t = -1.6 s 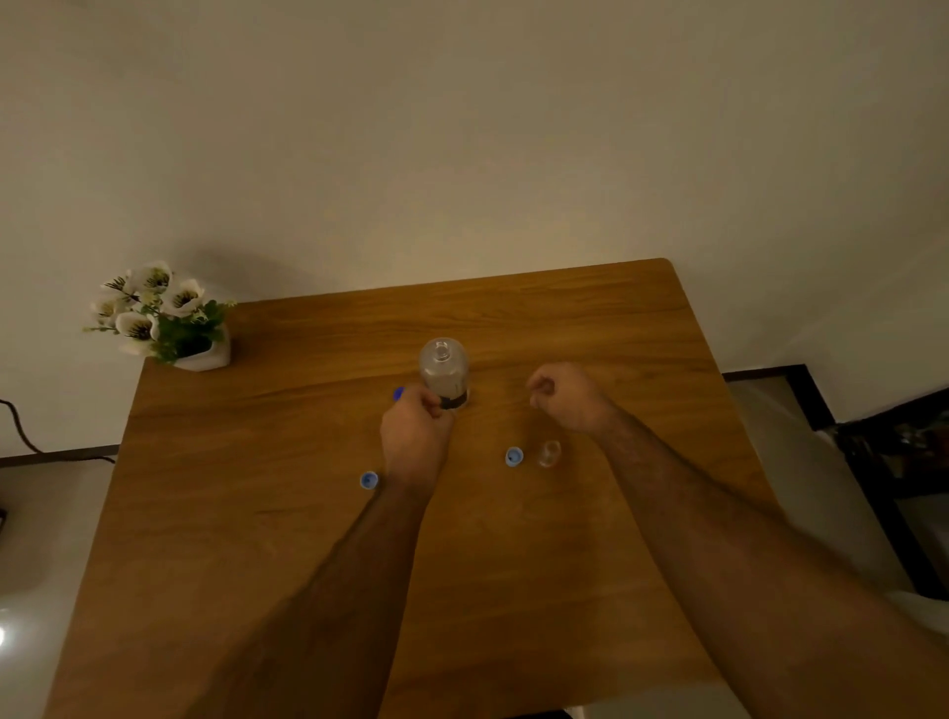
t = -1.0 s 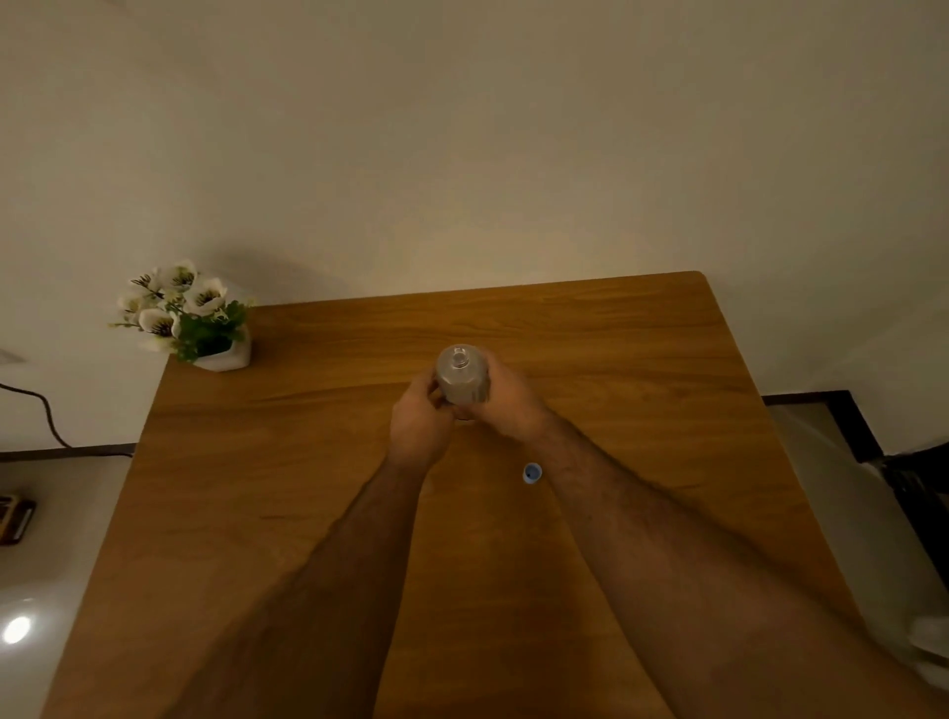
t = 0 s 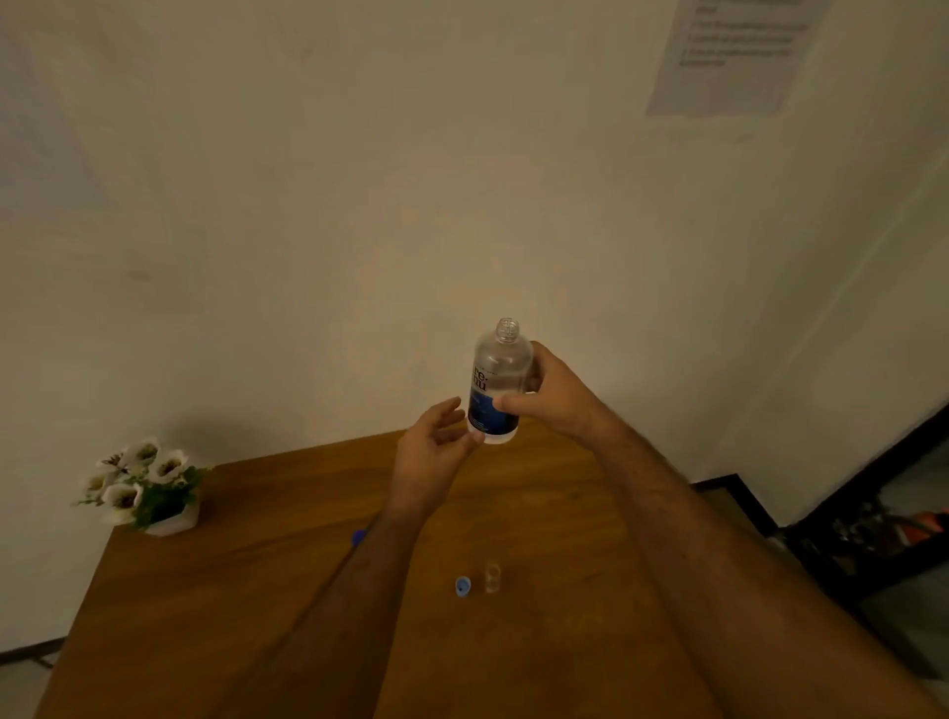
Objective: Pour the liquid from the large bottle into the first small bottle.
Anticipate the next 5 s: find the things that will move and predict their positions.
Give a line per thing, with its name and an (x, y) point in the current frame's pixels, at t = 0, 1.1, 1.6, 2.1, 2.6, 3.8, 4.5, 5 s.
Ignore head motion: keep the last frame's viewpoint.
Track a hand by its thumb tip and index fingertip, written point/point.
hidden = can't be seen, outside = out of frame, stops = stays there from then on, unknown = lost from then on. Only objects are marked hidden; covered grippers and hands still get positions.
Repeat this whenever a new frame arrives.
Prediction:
large clear bottle with blue label: (500, 384) (527, 304) (519, 416) (512, 484) (516, 479) (425, 129) (419, 56) (418, 46)
small clear bottle: (492, 578) (492, 578) (492, 578) (492, 578) (493, 559) (312, 166) outside (240, 21)
left hand: (481, 432)/(456, 396) (534, 351)/(494, 305) (465, 555)/(467, 523) (498, 598)/(481, 555) (497, 563)/(491, 544) (338, 176)/(333, 151) (293, 41)/outside (293, 62)/(288, 14)
right hand: (494, 404)/(501, 353) (509, 336)/(528, 273) (502, 440)/(526, 388) (493, 505)/(518, 451) (496, 500)/(521, 445) (399, 172)/(427, 72) (401, 114)/outside (408, 109)/outside

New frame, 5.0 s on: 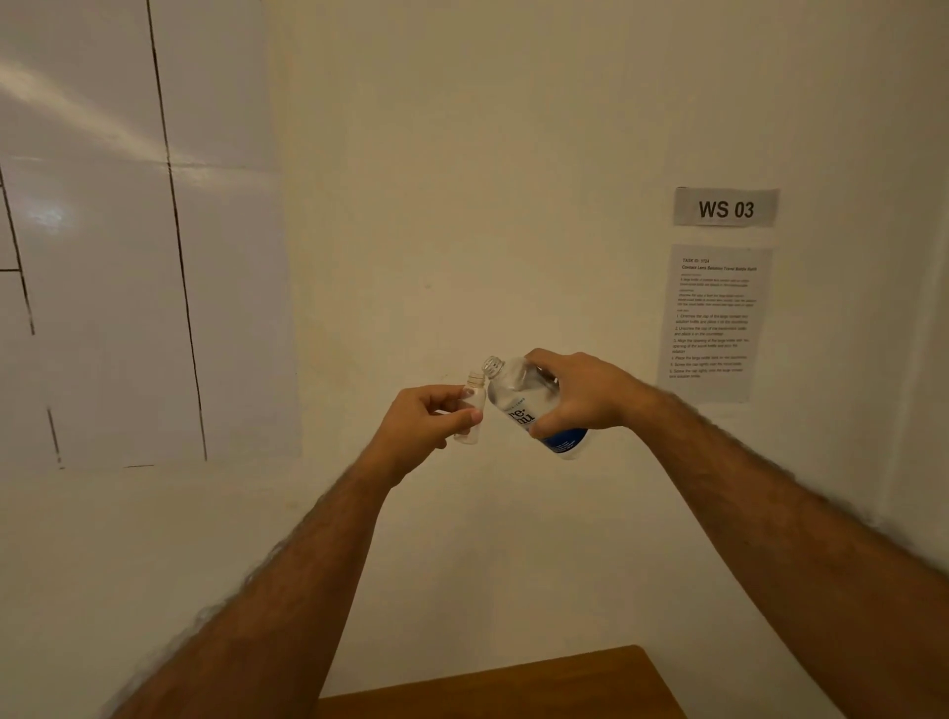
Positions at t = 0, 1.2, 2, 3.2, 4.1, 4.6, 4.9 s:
large clear bottle with blue label: (535, 405) (540, 402) (551, 395) (555, 390) stops
right hand: (530, 432)/(523, 375) (537, 430)/(521, 373) (550, 421)/(529, 368) (557, 412)/(531, 358) stops

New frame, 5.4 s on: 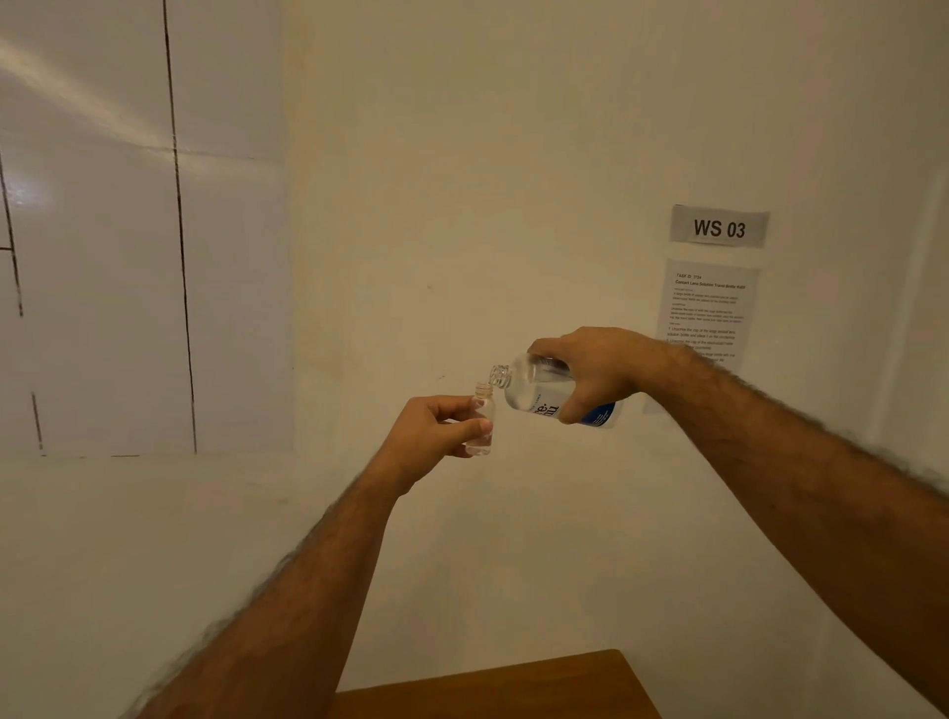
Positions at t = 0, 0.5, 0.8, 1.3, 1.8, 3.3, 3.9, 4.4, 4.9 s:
large clear bottle with blue label: (555, 390) (554, 391) (555, 389) (556, 388) (556, 389) (552, 423) (548, 462) (553, 521) (548, 630)
small clear bottle: (480, 420) (480, 421) (481, 420) (480, 420) (481, 420) (490, 426) (496, 448) (500, 509) (496, 627)
left hand: (485, 424)/(486, 403) (483, 426)/(483, 410) (484, 424)/(484, 406) (484, 425)/(487, 406) (486, 424)/(492, 403) (496, 431)/(503, 411) (503, 453)/(506, 431) (508, 522)/(505, 499) (506, 642)/(497, 614)
right hand: (558, 415)/(529, 362) (559, 417)/(529, 363) (558, 414)/(529, 361) (558, 413)/(531, 360) (561, 413)/(529, 360) (547, 449)/(536, 399) (543, 490)/(534, 435) (542, 545)/(548, 491) (532, 654)/(552, 595)

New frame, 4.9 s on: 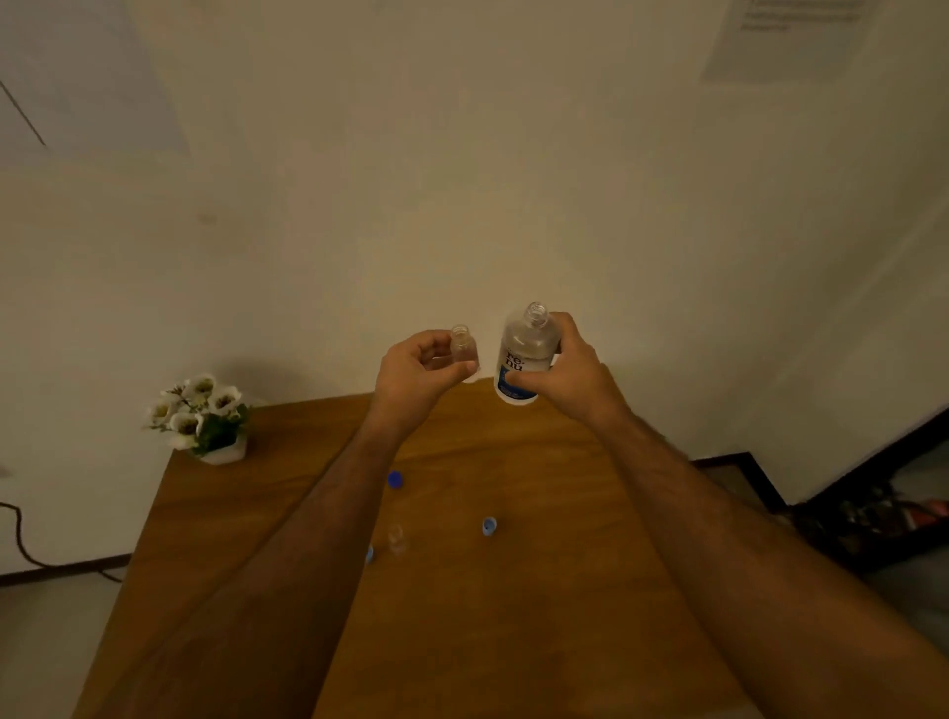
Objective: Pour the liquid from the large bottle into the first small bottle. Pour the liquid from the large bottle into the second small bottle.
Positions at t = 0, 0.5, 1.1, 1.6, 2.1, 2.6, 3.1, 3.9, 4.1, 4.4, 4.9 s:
large clear bottle with blue label: (526, 354) (488, 439) (475, 455) (474, 454) (474, 454) (474, 454) (474, 454) (476, 455) (476, 456) (459, 440) (433, 381)
small clear bottle: (464, 353) (446, 431) (439, 451) (480, 484) (528, 518) stops
left hand: (475, 366)/(467, 340) (458, 442)/(448, 418) (448, 462)/(440, 438) (488, 499)/(482, 472) (533, 526)/(532, 507) (529, 522)/(528, 504) (520, 525)/(511, 491) (459, 469)/(456, 439) (456, 465)/(456, 439) (416, 455)/(422, 436) (392, 538)/(381, 507)
right hand: (506, 376)/(534, 321) (469, 461)/(494, 413) (458, 477)/(483, 437) (513, 485)/(505, 475) (526, 525)/(523, 505) (527, 524)/(523, 502) (546, 518)/(540, 491) (466, 486)/(478, 439) (461, 477)/(475, 440) (446, 459)/(461, 417) (416, 397)/(435, 359)

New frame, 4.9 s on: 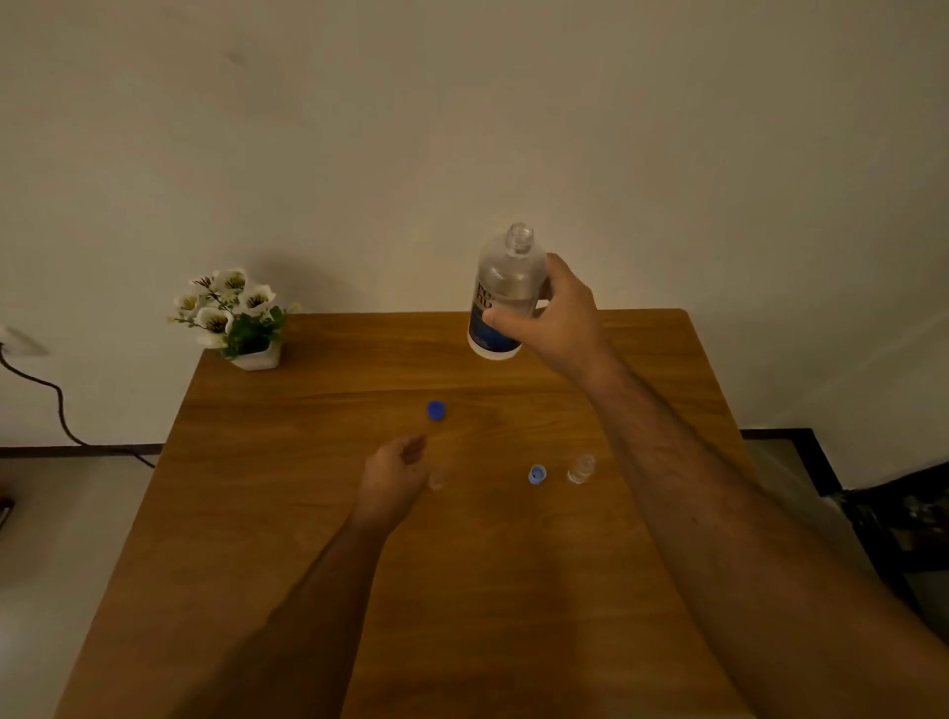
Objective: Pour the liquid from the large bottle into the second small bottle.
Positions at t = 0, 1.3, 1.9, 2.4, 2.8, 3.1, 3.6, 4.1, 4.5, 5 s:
large clear bottle with blue label: (506, 295) (559, 146) outside hidden hidden hidden hidden hidden hidden hidden
small clear bottle: (436, 477) (458, 257) outside hidden hidden hidden hidden hidden hidden hidden
left hand: (431, 470)/(421, 435) (473, 284)/(467, 270) outside unknown
right hand: (486, 312)/(511, 268) (538, 165)/(562, 98) outside unknown

